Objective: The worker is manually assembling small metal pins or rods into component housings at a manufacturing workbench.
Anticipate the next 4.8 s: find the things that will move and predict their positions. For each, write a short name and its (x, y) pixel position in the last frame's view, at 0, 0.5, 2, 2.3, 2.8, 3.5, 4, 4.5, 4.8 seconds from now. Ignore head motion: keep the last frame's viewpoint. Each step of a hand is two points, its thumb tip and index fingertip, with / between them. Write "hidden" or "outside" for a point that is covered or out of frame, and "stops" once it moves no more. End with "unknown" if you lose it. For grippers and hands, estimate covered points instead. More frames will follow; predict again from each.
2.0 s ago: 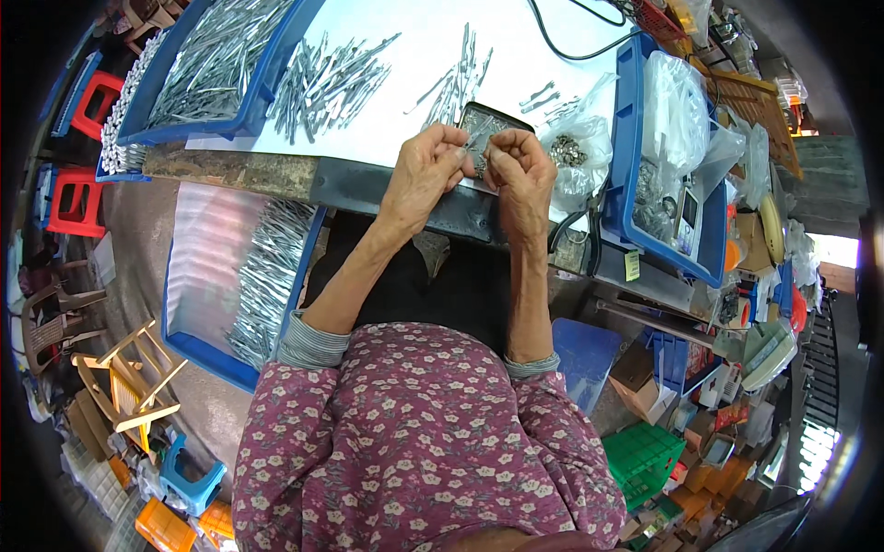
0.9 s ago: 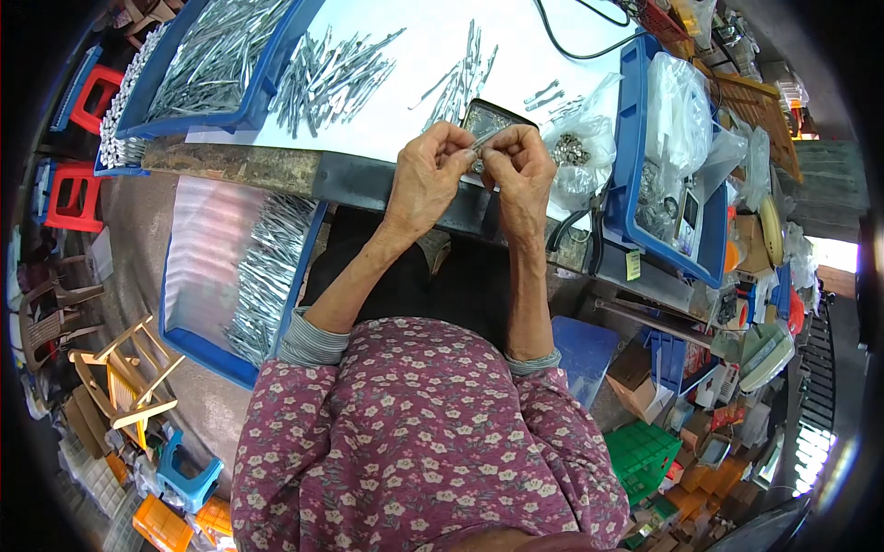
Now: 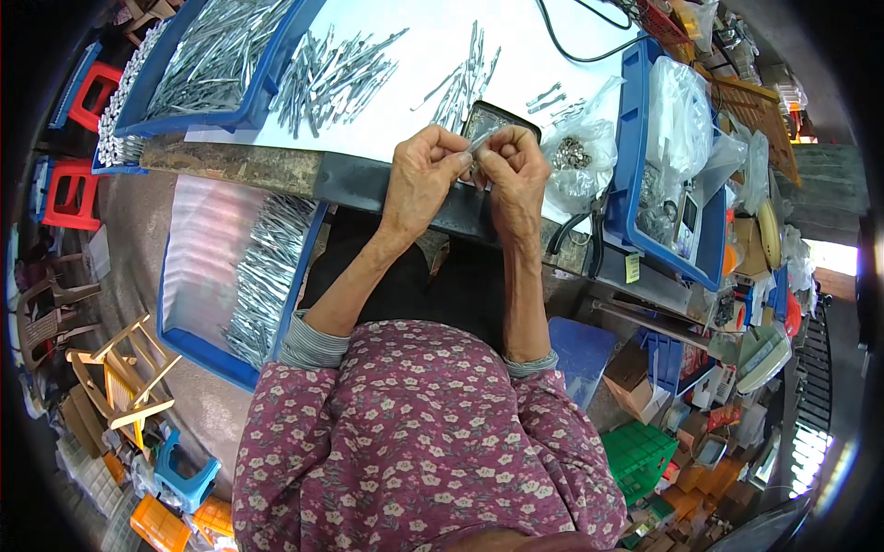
left hand: (469, 158)/(468, 154) (468, 158)/(466, 157) (459, 152)/(464, 144) stops
right hand: (484, 151)/(496, 144) (482, 154)/(496, 144) (563, 152)/(568, 151) (569, 153)/(572, 153) (569, 153)/(569, 145) (491, 146)/(488, 137) (475, 148)/(475, 144) (470, 150)/(477, 139) (474, 153)/(486, 138)

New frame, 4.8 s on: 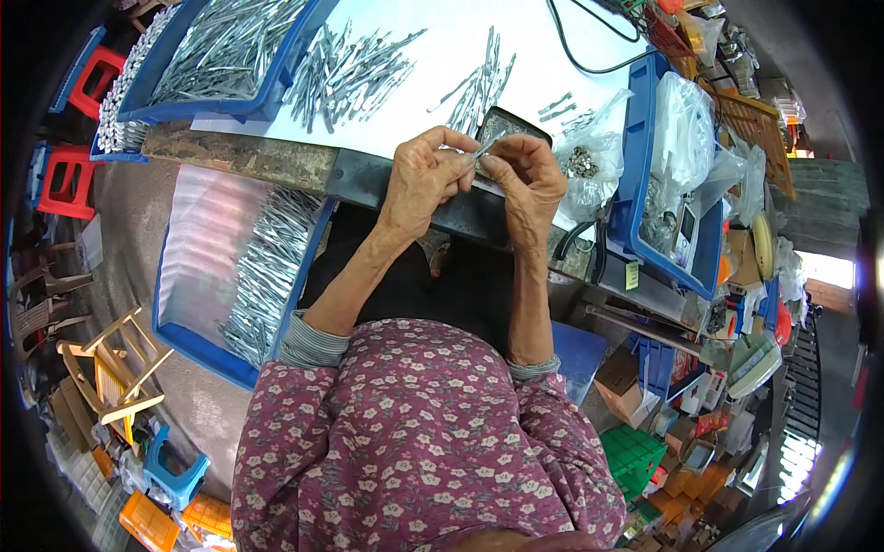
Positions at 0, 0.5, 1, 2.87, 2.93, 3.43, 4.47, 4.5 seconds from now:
left hand: (472, 158)/(477, 152) (477, 157)/(479, 149) (473, 160)/(479, 155) (479, 157)/(480, 155) (476, 154)/(479, 153) (348, 62)/(354, 55) (428, 93)/(427, 81) (428, 93)/(428, 80)
right hand: (490, 159)/(503, 145) (488, 153)/(508, 133) (492, 154)/(504, 132) (504, 141)/(515, 124) (503, 139)/(513, 122) (488, 162)/(499, 140) (511, 157)/(511, 153) (509, 156)/(510, 153)

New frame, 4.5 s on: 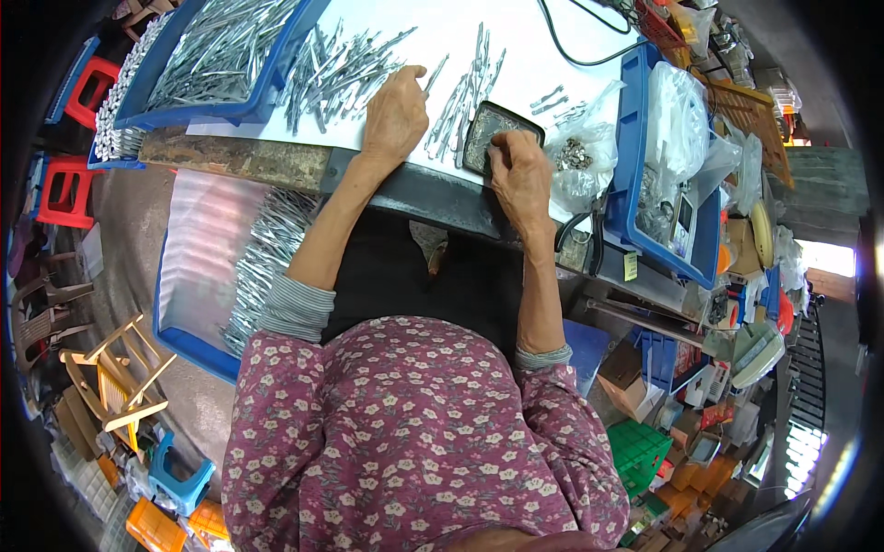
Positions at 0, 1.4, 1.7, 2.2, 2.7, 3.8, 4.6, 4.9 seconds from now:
thin silver metal strip: (434, 76) (504, 119) (506, 118) (507, 117) (504, 120) (501, 134) (500, 137) (488, 128)
left hand: (419, 90)/(419, 77) (496, 133)/(501, 118) (490, 132)/(500, 117) (499, 132)/(503, 118) (488, 133)/(496, 126) (483, 144)/(493, 138) (480, 147)/(485, 145) (472, 140)/(477, 139)
right hand: (502, 150)/(502, 146) (508, 145)/(512, 142) (510, 144)/(512, 144) (509, 138)/(506, 139) (523, 134)/(517, 137) (507, 145)/(514, 140) (503, 144)/(514, 138) (508, 148)/(514, 131)

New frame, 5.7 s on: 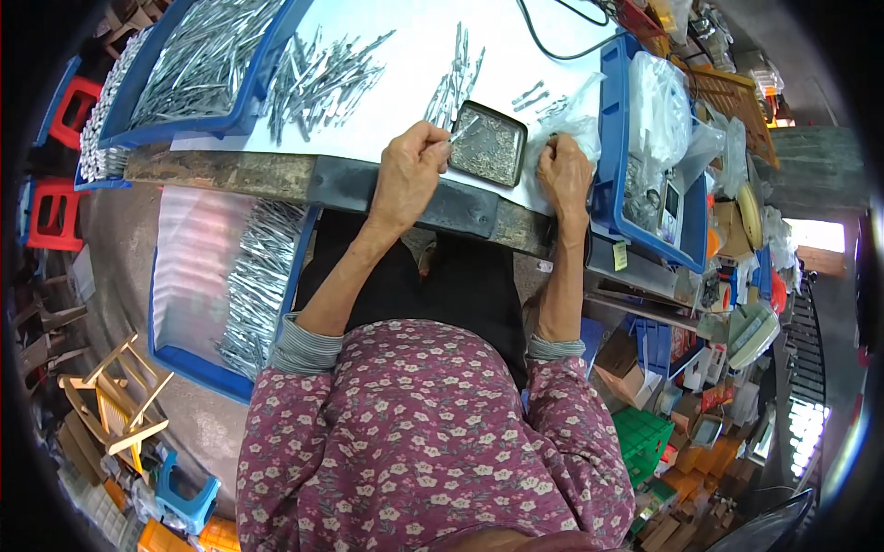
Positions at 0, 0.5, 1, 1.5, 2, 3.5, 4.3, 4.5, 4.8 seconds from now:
left hand: (445, 147)/(448, 149) (445, 146)/(449, 138) (446, 147)/(453, 144) (442, 148)/(449, 144) (445, 147)/(450, 140) (448, 146)/(454, 146) (328, 70)/(336, 60) (327, 75)/(334, 61) (414, 100)/(413, 91)
right hand: (547, 148)/(554, 149) (564, 145)/(565, 144) (466, 147)/(472, 133) (459, 147)/(468, 135) (462, 143)/(478, 120) (463, 129)/(478, 113) (484, 143)/(485, 128) (488, 150)/(488, 135) (490, 153)/(492, 139)

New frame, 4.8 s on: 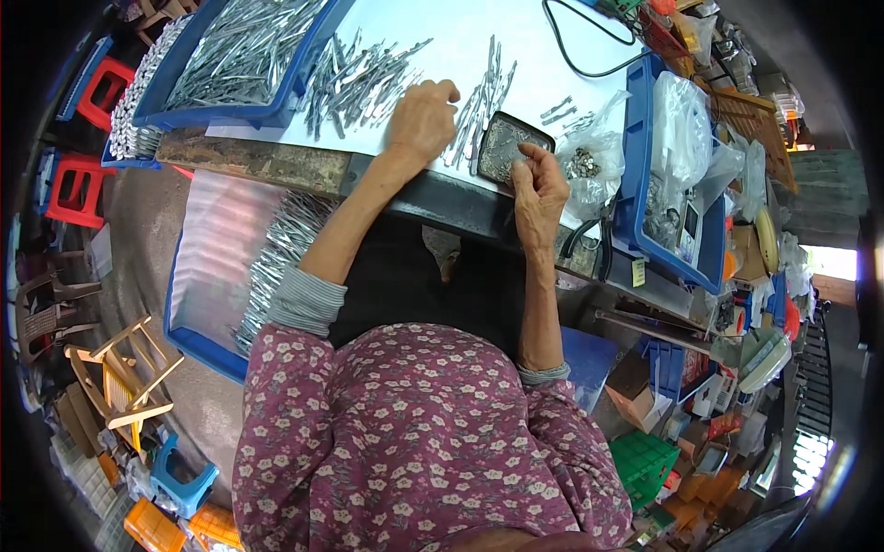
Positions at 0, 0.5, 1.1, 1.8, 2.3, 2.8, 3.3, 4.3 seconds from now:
thin silver metal strip: hidden hidden (455, 102) (474, 110) (493, 135) (496, 138) stops
left hand: (447, 107)/(445, 99) (453, 110)/(455, 98) (430, 109)/(434, 97) (449, 121)/(450, 119) (484, 149)/(487, 143) (481, 153)/(490, 148) (483, 149)/(486, 147) (479, 147)/(478, 148)
right hand: (518, 162)/(520, 149) (527, 160)/(523, 153) (509, 151)/(510, 146) (518, 146)/(517, 143) (516, 146)/(510, 136) (505, 146)/(508, 143) (505, 145)/(509, 143) (513, 150)/(517, 139)

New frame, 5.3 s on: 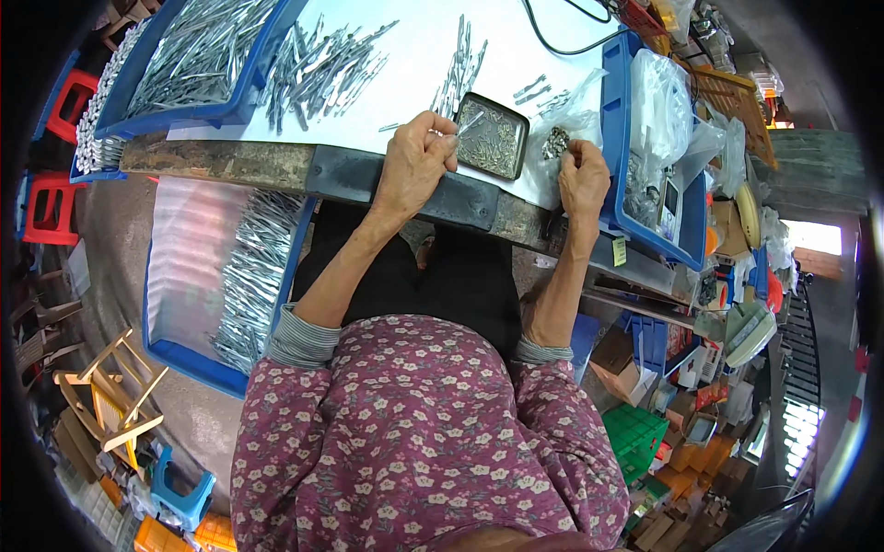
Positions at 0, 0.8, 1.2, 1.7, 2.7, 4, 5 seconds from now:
right hand: (572, 154)/(573, 147) (561, 145)/(565, 147) (558, 147)/(564, 147) (550, 153)/(562, 148) (466, 138)/(473, 127) (467, 138)/(479, 125) (464, 132)/(476, 114)

